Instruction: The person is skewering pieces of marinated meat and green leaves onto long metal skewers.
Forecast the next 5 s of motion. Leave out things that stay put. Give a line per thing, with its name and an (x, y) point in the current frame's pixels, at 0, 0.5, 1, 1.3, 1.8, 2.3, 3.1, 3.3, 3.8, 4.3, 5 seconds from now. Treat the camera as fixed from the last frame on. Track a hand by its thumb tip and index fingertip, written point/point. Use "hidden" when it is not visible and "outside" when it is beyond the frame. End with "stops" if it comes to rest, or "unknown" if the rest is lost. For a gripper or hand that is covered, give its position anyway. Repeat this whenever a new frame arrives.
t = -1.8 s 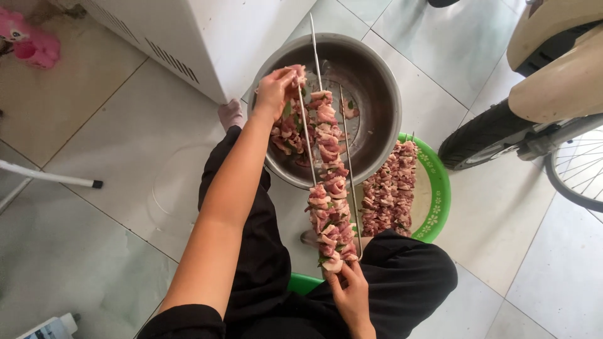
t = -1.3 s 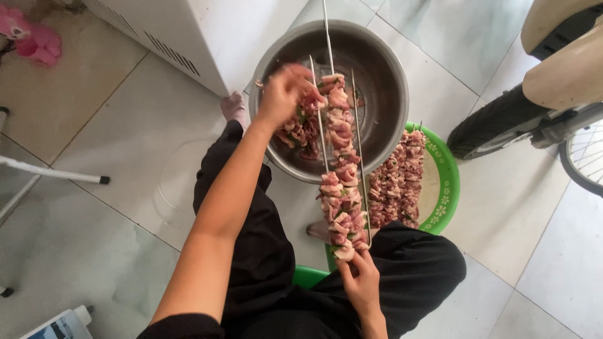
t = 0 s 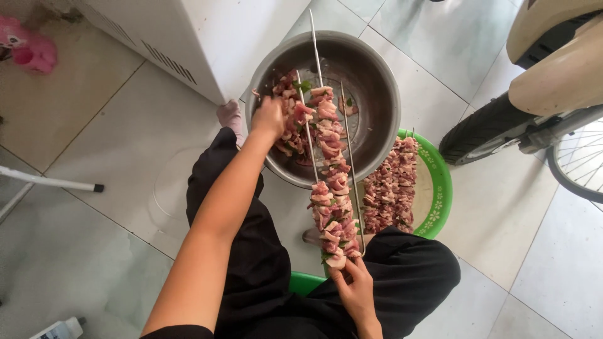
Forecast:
raw meat piece: hidden hidden (280, 79) (289, 75) (301, 101) hidden hidden hidden hidden hidden hidden
raw meat piece: hidden hidden hidden hidden hidden hidden hidden hidden (278, 82) (293, 88) hidden
left hand: (279, 111)/(280, 107) (290, 125)/(282, 116) (288, 74)/(288, 74) (290, 70)/(293, 70) (299, 92)/(304, 95) (287, 85)/(298, 86) (295, 89)/(302, 93) (284, 101)/(293, 92) (282, 82)/(280, 83) (297, 90)/(305, 93) (286, 85)/(283, 82)

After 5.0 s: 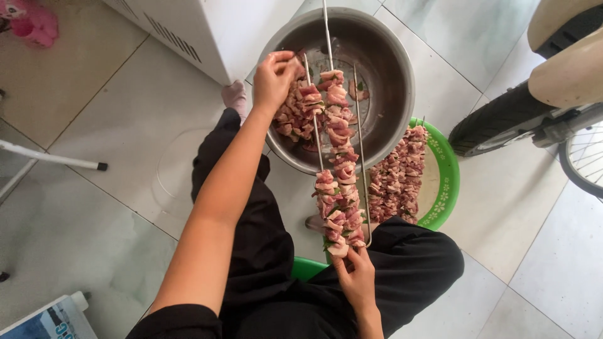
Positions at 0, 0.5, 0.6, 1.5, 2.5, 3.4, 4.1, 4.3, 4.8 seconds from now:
three-pronged metal skewer with meat: (343, 159) (344, 160) (352, 155) (339, 161) (346, 155) (357, 154) (351, 159) stops
raw meat piece: (295, 68) (313, 66) (324, 79) hidden hidden hidden hidden hidden hidden
green leaf: hidden hidden hidden hidden hidden hidden (317, 61) (321, 52) (330, 74)
left hand: (295, 64)/(292, 61) (313, 57)/(319, 62) (321, 70)/(326, 75) (302, 46)/(310, 42) (297, 56)/(298, 53) (313, 67)/(311, 61) (310, 58)/(320, 50) (313, 51)/(320, 40) (293, 95)/(284, 79)

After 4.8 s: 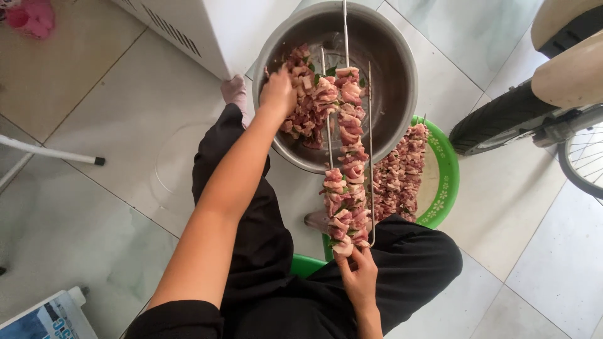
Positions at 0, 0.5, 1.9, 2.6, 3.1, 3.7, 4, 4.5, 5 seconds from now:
raw meat piece: hidden (302, 50) (319, 63) hidden hidden hidden hidden hidden hidden
raw meat piece: hidden hidden hidden hidden (312, 45) (309, 71) hidden hidden hidden
raw meat piece: hidden hidden hidden hidden hidden hidden (303, 54) (314, 56) (323, 67)
left hand: (293, 93)/(284, 76) (304, 50)/(310, 45) (315, 56)/(328, 55) (295, 89)/(289, 83) (311, 42)/(315, 37) (297, 79)/(299, 72) (297, 60)/(299, 46) (308, 51)/(322, 47) (317, 64)/(330, 62)

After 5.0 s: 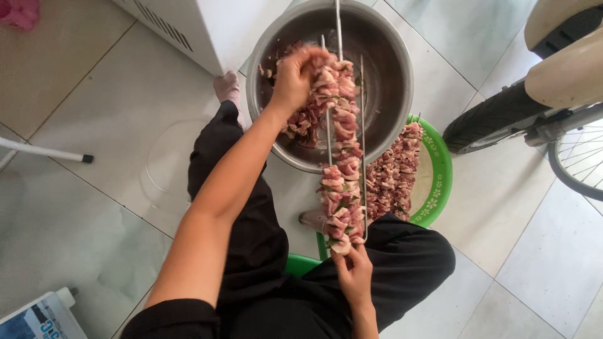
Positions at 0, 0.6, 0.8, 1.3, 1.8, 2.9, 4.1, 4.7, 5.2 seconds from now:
raw meat piece: hidden hidden (295, 54) (311, 53) hidden hidden hidden hidden hidden
green leaf: hidden hidden hidden hidden hidden hidden hidden (313, 67) (330, 57)
left hand: (317, 61)/(329, 60) (291, 85)/(292, 85) (294, 49)/(295, 47) (312, 46)/(318, 46) (299, 42)/(311, 52) (304, 119)/(309, 108) (264, 68)/(263, 50) (305, 65)/(315, 60) (323, 54)/(331, 51)
right hand: (334, 250)/(337, 245) (332, 249)/(337, 243) (332, 250)/(337, 243) (331, 253)/(336, 245) (331, 253)/(336, 246) (328, 241)/(332, 237) (337, 251)/(340, 248) (326, 255)/(331, 248) (325, 258)/(329, 250)

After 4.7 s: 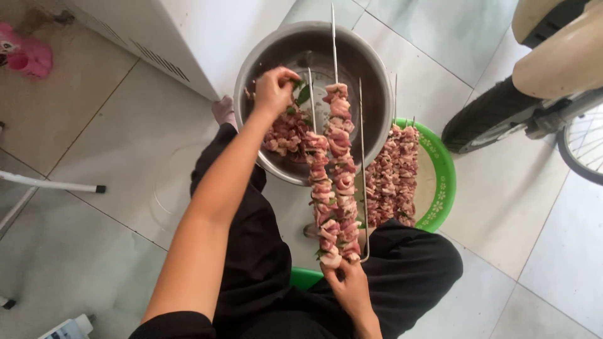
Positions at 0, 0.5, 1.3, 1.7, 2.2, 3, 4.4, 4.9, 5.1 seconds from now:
green leaf: (297, 85) (310, 74) (303, 94) (302, 91) (305, 98) (309, 108) (310, 111) (314, 109) (310, 118)
raw meat piece: hidden hidden (296, 74) (294, 74) (299, 90) (307, 101) (310, 105) (315, 103) (309, 110)
left hand: (289, 83)/(298, 77) (303, 71)/(310, 68) (293, 63)/(296, 64) (293, 63)/(299, 66) (286, 84)/(305, 91) (307, 97)/(312, 94) (303, 78)/(310, 80) (298, 108)/(303, 109) (291, 74)/(294, 75)

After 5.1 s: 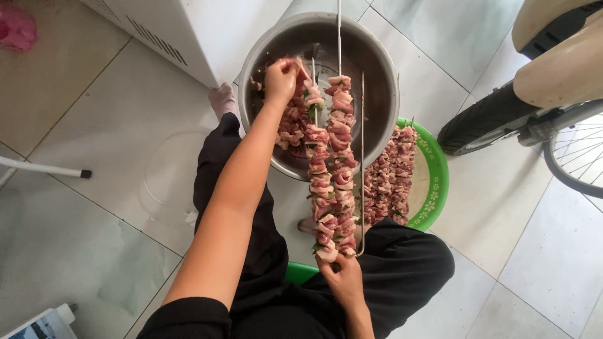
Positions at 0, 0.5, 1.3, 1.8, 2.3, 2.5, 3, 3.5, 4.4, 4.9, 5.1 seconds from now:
raw meat piece: (300, 70) (317, 60) (317, 96) hidden hidden hidden hidden hidden hidden hidden hidden
raw meat piece: hidden hidden (299, 71) (319, 65) (319, 68) (320, 80) (317, 81) (312, 84) hidden hidden hidden
raw meat piece: hidden hidden hidden hidden hidden hidden hidden (309, 57) (326, 91) (320, 93) (310, 96)
left hand: (297, 63)/(299, 64) (313, 55)/(319, 54) (296, 61)/(302, 59) (319, 62)/(327, 63) (308, 61)/(314, 56) (324, 81)/(332, 76) (302, 117)/(299, 108) (302, 60)/(307, 54) (319, 89)/(324, 77) (304, 86)/(296, 85) (295, 56)/(292, 56)

